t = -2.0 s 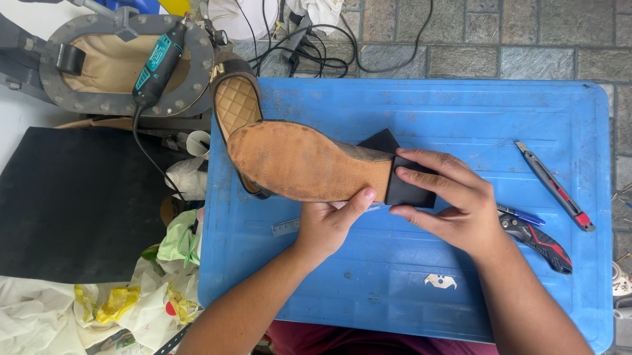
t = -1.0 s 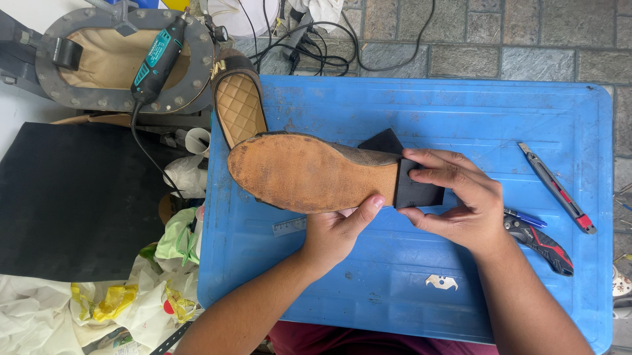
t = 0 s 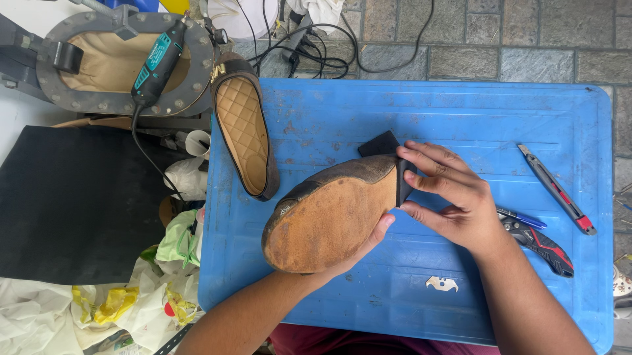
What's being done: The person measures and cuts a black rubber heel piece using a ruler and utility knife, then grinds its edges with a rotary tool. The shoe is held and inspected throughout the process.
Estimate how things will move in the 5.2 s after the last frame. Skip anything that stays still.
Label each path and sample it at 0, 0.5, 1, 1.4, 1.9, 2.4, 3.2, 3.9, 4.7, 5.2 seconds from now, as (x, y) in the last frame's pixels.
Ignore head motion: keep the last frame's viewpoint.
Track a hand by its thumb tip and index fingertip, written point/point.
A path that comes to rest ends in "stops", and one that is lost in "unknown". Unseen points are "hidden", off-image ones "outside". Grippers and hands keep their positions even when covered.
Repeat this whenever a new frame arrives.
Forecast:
brown flat shoe with worn tan sole: (331, 214) (335, 212) (322, 147) (315, 132) stops
black rubber heel piece: (404, 184) (403, 185) (451, 181) (456, 184) (446, 191) (379, 179) (374, 171) (410, 187) (389, 173) (389, 179)
black rubber heel piece: (378, 145) (378, 145) (378, 145) (378, 145) (378, 145) (378, 145) (441, 160) (431, 182) (444, 172) (443, 165)
left hand: (390, 229)/(379, 196) (393, 228)/(382, 186) (316, 163)/(295, 115) (309, 174)/(309, 130) (430, 226)/(435, 207) (395, 192)/(353, 138) (374, 175)/(368, 158) (400, 191)/(407, 170) (376, 177)/(386, 157) (379, 180)/(382, 161)
right hand: (400, 210)/(403, 177) (400, 212)/(405, 181) (471, 167)/(445, 159) (461, 198)/(440, 179) (443, 200)/(457, 169) (401, 186)/(417, 156) (432, 174)/(452, 149) (442, 182)/(427, 144) (435, 189)/(452, 171) (461, 163)/(453, 163)

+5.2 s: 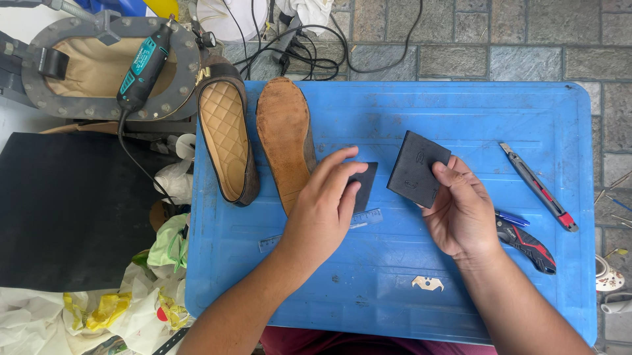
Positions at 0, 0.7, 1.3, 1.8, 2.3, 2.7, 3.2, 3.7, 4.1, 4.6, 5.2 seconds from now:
brown flat shoe with worn tan sole: (286, 144) (286, 144) (312, 152) (309, 164) (305, 168) (306, 162) (305, 161) (293, 148) (303, 145) (300, 132) (302, 144)
black rubber heel piece: (363, 184) (355, 164) stops
black rubber heel piece: (418, 169) (420, 167) (407, 199) (407, 182) (402, 182) (399, 181) (391, 177) (376, 165) (388, 181) (413, 181) (403, 200)
left hand: (360, 184)/(361, 165) (342, 158)/(338, 131) (318, 171)/(285, 152) (360, 187)/(353, 175) (359, 190)/(351, 173) (354, 186)/(348, 174) (370, 181)/(363, 164) (343, 167)/(335, 148) (357, 180)/(348, 149) (312, 155)/(278, 114) (318, 168)/(330, 154)
right hand: (442, 165)/(434, 165) (433, 167)/(446, 135) (391, 225)/(397, 165) (388, 208)/(405, 160) (387, 208)/(400, 165) (384, 206)/(393, 165) (374, 201)/(380, 159) (378, 215)/(412, 137) (380, 224)/(421, 133) (390, 202)/(425, 140) (422, 206)/(426, 180)

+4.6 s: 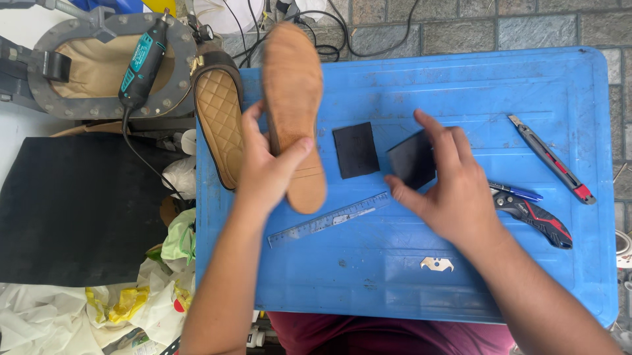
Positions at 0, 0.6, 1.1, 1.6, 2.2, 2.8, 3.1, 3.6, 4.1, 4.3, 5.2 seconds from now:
black rubber heel piece: (412, 160) (404, 181) (404, 185) (404, 185) (394, 210) (401, 214) (401, 214) (405, 208) (408, 208) (407, 207) (413, 206)
clear plastic ruler: (329, 219) (329, 219) (344, 222) (423, 201) (405, 206) (410, 209) (411, 208) (412, 203) stops
black and red folding utility knife: (527, 212) (527, 212) (490, 199) (500, 199) (519, 233) (482, 217) (479, 224) (481, 224) (473, 222) stops
black marker pen with blue cap: (507, 189) (507, 189) (507, 189) (507, 189) (487, 203) (497, 180) (521, 182) stops
left hand: (310, 140)/(276, 102) (317, 153)/(328, 138) (339, 239)/(334, 227) (418, 181)/(382, 130) (399, 234)/(384, 198) (421, 240)/(403, 181) (422, 241)/(401, 180) (423, 237)/(401, 179) (425, 235)/(402, 177) (425, 234)/(403, 176) (398, 210)/(409, 187)
right hand: (392, 184)/(425, 117) (426, 186)/(429, 160) (472, 201)/(483, 158) (493, 219)/(502, 195) (482, 242)/(500, 216) (447, 221)/(453, 204) (440, 219)/(457, 217) (464, 229)/(448, 200) (453, 225)/(449, 202) (451, 226)/(449, 204) (449, 227)/(448, 207)

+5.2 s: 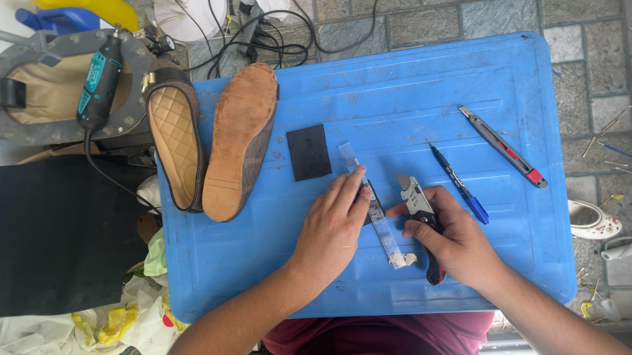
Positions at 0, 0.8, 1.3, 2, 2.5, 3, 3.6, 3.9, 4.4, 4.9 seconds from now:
black rubber heel piece: (369, 209) (358, 220) (360, 216) (364, 187) (368, 184) stops
clear plastic ruler: (372, 205) (369, 213) (366, 208) (376, 176) (375, 173) stops
black and red folding utility knife: (425, 222) (437, 213) (422, 215) (428, 174) (422, 179) stops
left hand: (359, 213)/(366, 189) (355, 213)/(367, 202) (377, 235)/(360, 191) (389, 203)/(371, 162) (391, 208)/(372, 151) (389, 205)/(370, 153) stops
right hand: (410, 225)/(408, 205) (429, 209)/(425, 192) (413, 208)/(408, 195) (420, 167)/(420, 152) (415, 175)/(412, 157) stops

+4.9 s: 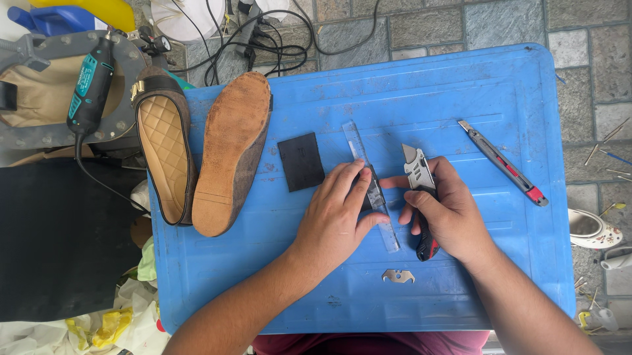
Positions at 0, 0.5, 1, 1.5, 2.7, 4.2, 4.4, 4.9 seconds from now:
black and red folding utility knife: (423, 197) (431, 197) (429, 200) (429, 200) (427, 201) (384, 199) (383, 196) (381, 194)
left hand: (387, 221)/(367, 170) (387, 220)/(367, 171) (388, 220)/(368, 170) (388, 220)/(369, 170) (387, 221)/(369, 169) (377, 216)/(366, 172) (373, 211)/(366, 172) (361, 199)/(365, 174)
right hand: (412, 193)/(413, 178) (419, 192)/(420, 177) (418, 194)/(419, 181) (418, 196)/(419, 182) (415, 195)/(416, 181) (384, 198)/(402, 201) (382, 200)/(403, 202) (382, 203)/(402, 201)

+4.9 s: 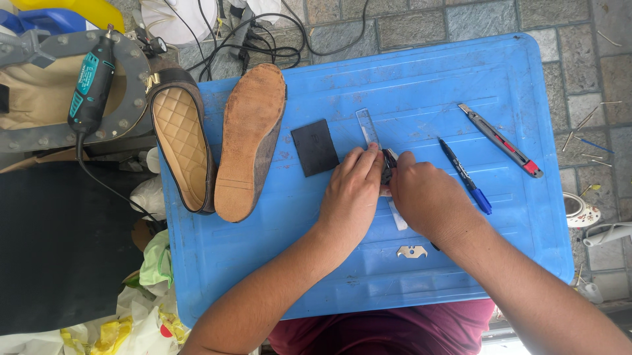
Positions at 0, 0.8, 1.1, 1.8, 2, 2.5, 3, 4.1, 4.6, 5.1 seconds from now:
clear plastic ruler: (377, 158) (377, 156) (378, 156) (378, 156) (379, 156) (379, 155) (379, 157) (382, 167) (383, 170) (385, 173)
black and red folding utility knife: (392, 172) (393, 171) (393, 171) (394, 176) (395, 178) (394, 181) (397, 185) (401, 194) (403, 199) (412, 206)
left hand: (373, 177)/(377, 153) (373, 177)/(376, 152) (374, 177)/(376, 151) (384, 183)/(376, 151) stops
right hand: (393, 179)/(411, 177) (393, 177)/(410, 181) (393, 179)/(410, 184) (396, 186)/(413, 189) (395, 186)/(413, 191) (397, 193)/(412, 194) (399, 200)/(415, 202) (401, 210)/(415, 216) (402, 216)/(415, 221) (412, 221)/(423, 224)

